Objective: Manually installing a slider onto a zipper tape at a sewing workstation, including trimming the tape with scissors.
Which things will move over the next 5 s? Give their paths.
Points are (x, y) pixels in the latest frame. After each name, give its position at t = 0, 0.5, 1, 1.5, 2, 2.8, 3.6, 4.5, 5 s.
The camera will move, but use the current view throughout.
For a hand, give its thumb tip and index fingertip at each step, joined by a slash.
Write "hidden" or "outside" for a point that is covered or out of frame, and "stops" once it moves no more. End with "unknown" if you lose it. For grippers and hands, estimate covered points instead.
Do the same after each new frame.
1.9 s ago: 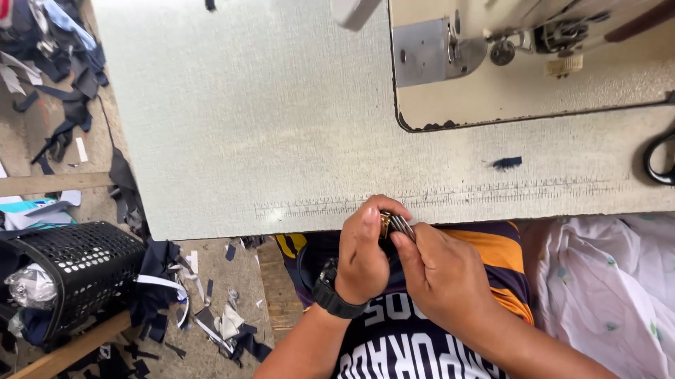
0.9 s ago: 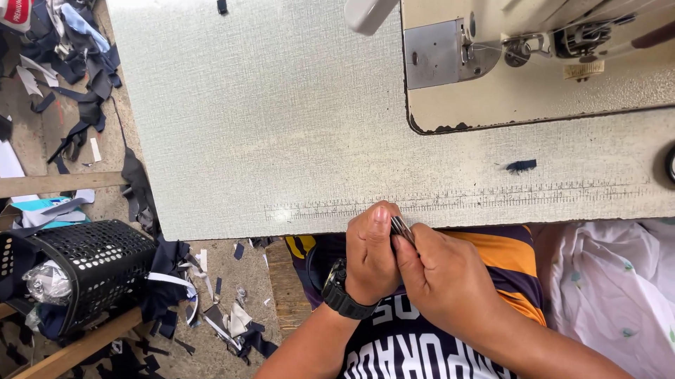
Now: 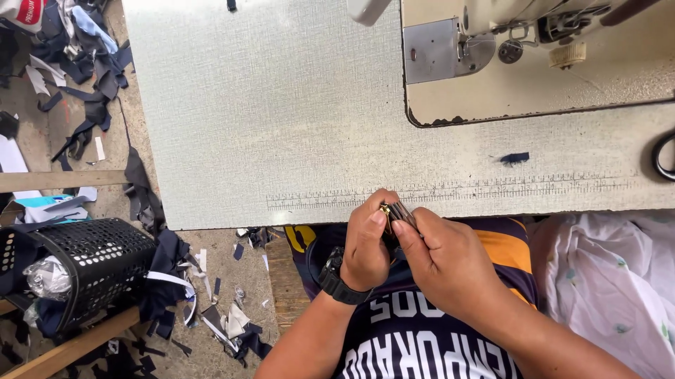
silver metal fork: (406, 217) (415, 220) (450, 268) (582, 82) (625, 91) stops
navy zipper tape: (389, 232) (365, 234) (338, 236) (393, 233) (415, 238) (440, 237) (413, 260) (469, 262) (447, 262)
gold zipper slider: (385, 208) (383, 212) (380, 215) (377, 220) (402, 232) (423, 232) (443, 253) (461, 269) (464, 279)
left hand: (380, 212)/(403, 215) (388, 208)/(398, 229) (319, 186)/(333, 191) (370, 205)/(396, 232) (397, 232)/(414, 243) (421, 240)/(420, 223) (444, 259)/(449, 237) (449, 271)/(452, 255) (443, 283)/(448, 279)
right hand: (399, 229)/(425, 248) (408, 233)/(430, 256) (456, 281)/(482, 303) (588, 91)/(591, 84) (419, 252)/(425, 236) (443, 246)/(444, 229) (466, 253)/(459, 240) (474, 262)/(471, 252) (489, 278)/(480, 262)

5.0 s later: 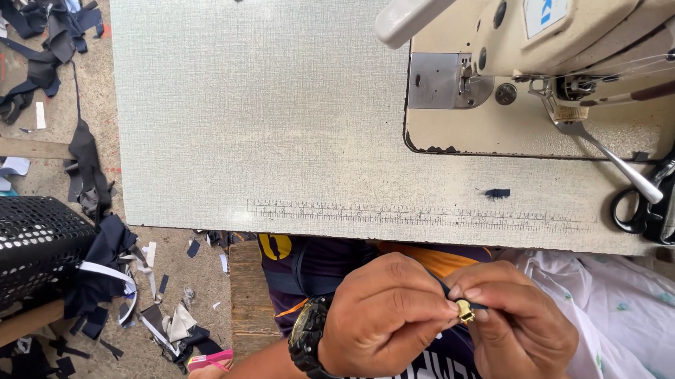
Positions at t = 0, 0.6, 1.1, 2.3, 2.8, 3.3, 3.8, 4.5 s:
navy zipper tape: (447, 292) (438, 280) (450, 289) (439, 299) (447, 286) (456, 291) (434, 307) (449, 326)
gold zipper slider: (464, 311) (462, 311) (464, 318) (453, 306) (458, 318) (467, 325) (451, 306) (461, 326)
left hand: (450, 316)/(454, 311) (443, 312)/(448, 303) (443, 312)/(454, 304) (439, 306)/(445, 291) (458, 324)/(457, 302) (470, 331)/(467, 310) (450, 313)/(448, 297) (459, 334)/(463, 312)
right hand: (483, 310)/(474, 293) (460, 320)/(462, 290) (465, 324)/(459, 296) (454, 311)/(458, 293) (469, 320)/(462, 301) (489, 322)/(477, 309) (472, 302)/(465, 294) (468, 331)/(471, 331)

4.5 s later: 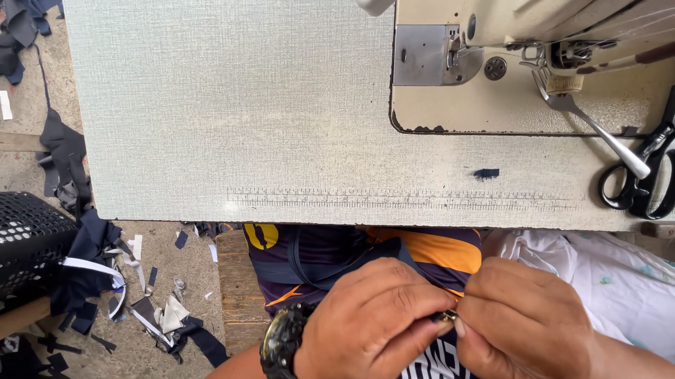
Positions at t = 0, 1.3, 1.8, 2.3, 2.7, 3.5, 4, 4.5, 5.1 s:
navy zipper tape: (437, 315) hidden hidden (357, 305) (458, 285) (451, 246) (439, 247) (439, 244) (434, 246)
gold zipper slider: (449, 315) hidden hidden hidden (456, 301) (458, 257) (447, 252) (444, 248) (438, 256)

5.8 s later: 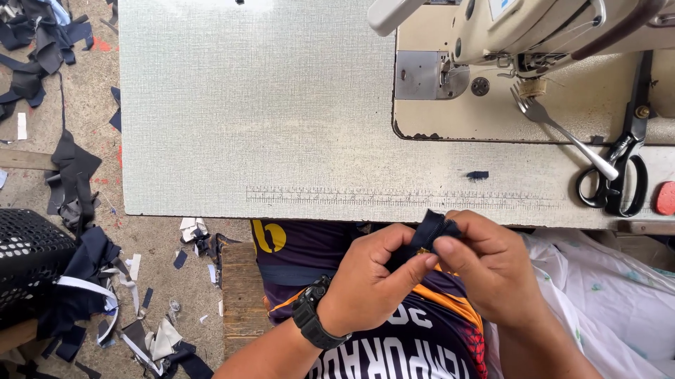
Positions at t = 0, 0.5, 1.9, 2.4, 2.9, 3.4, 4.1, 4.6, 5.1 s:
navy zipper tape: (427, 234) (437, 250) (457, 232) (484, 238) (461, 225) (459, 209) (467, 212) (458, 208) (447, 209)
gold zipper slider: (423, 251) hidden (450, 242) (503, 208) (476, 197) (451, 225) (460, 228) (458, 223) (451, 222)
left hand: (432, 257)/(432, 253) (437, 257)/(408, 281) (454, 274)/(439, 283) (448, 286)/(430, 305) (431, 275)/(397, 292) (454, 235)/(445, 240) (449, 230)/(457, 234) (449, 247)/(428, 253) (433, 242)/(419, 243)
right hand: (444, 236)/(442, 247) (454, 244)/(445, 258) (479, 210)/(468, 234) (541, 183)/(524, 207) (506, 164)/(496, 186) (477, 199)/(480, 223) (484, 178)/(493, 207) (482, 189)/(481, 221) (464, 191)/(466, 217)

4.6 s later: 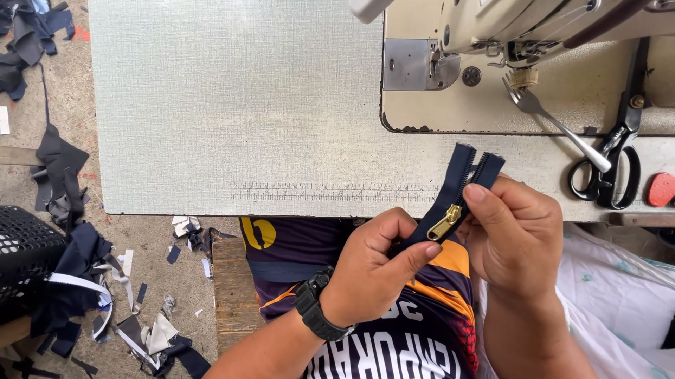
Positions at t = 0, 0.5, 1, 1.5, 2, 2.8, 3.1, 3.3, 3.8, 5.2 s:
navy zipper tape: (445, 206) (434, 207) (428, 200) (431, 219) (422, 217) (417, 215) (420, 219) (420, 224) (426, 221) (416, 220)
gold zipper slider: (445, 222) (439, 221) (425, 223) (445, 221) (424, 239) (429, 221) (425, 230) (430, 236) (443, 252) (437, 240)
left hand: (436, 247)/(414, 253) (420, 242)/(406, 243) (411, 236)/(420, 217) (418, 249)/(414, 249) (430, 247)/(430, 242) (421, 239)/(422, 239) (426, 236)/(418, 241) (431, 236)/(425, 250) (433, 238)/(432, 250) (419, 222)/(416, 242)
right hand: (470, 187)/(469, 220) (451, 188)/(454, 215) (427, 241)/(434, 220) (465, 221)/(462, 216) (436, 244)/(431, 235) (474, 215)/(457, 203) (437, 230)/(442, 224) (439, 228)/(442, 234) (437, 227)/(443, 246) (438, 200)/(438, 220)

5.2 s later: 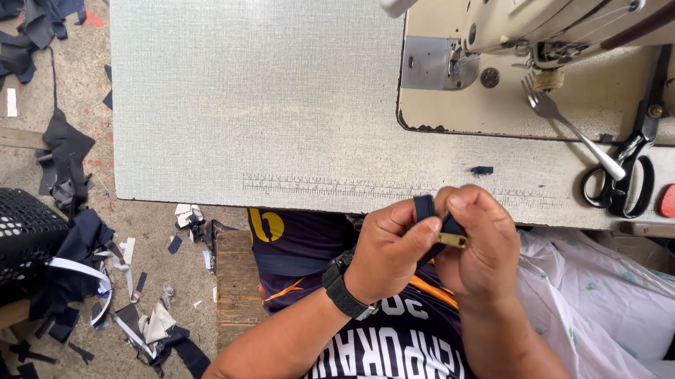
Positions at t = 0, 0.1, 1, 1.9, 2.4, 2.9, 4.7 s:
navy zipper tape: (432, 219) (433, 221) (441, 230) (450, 234) (438, 235) (436, 232) hidden
gold zipper slider: (452, 240) (449, 238) (453, 244) (489, 217) (475, 216) (469, 211) hidden
left hand: (435, 221)/(431, 241) (433, 216)/(430, 240) (434, 243)/(443, 246) (416, 267)/(401, 297) (412, 272)/(395, 289) (413, 262)/(387, 278) unknown
right hand: (455, 201)/(454, 220) (461, 200)/(457, 224) (475, 205)/(477, 235) (502, 170)/(511, 214) (498, 177)/(486, 208) (486, 162)/(491, 198) unknown

